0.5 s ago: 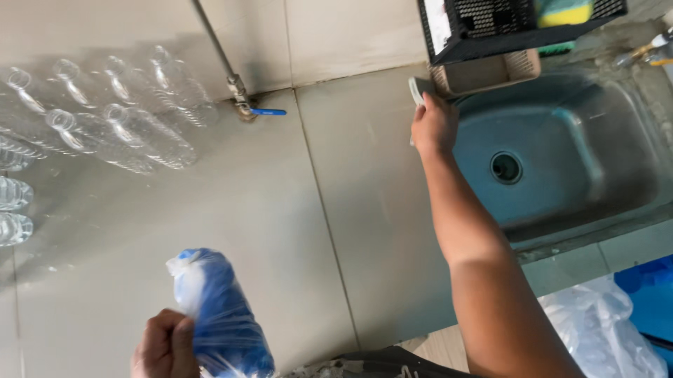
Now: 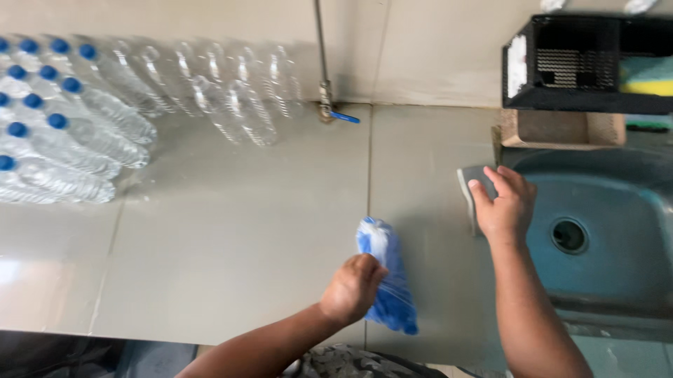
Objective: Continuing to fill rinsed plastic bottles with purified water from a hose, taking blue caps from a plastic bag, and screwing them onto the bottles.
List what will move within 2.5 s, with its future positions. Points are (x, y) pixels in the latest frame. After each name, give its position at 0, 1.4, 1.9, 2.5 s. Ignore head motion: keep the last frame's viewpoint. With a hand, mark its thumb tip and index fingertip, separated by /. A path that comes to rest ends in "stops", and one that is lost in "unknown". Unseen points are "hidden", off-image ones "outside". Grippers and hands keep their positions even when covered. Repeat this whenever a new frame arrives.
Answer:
plastic bag of blue caps: (387, 278) (367, 272) stops
flat grey pad with white edge: (474, 194) (462, 187) stops
clear uncapped plastic bottle: (252, 116) (334, 188) stops
left hand: (382, 270)/(371, 274) (350, 195)/(333, 166) (349, 191)/(333, 162) (348, 190)/(331, 162)
right hand: (473, 183)/(485, 170) (337, 113)/(347, 123) stops

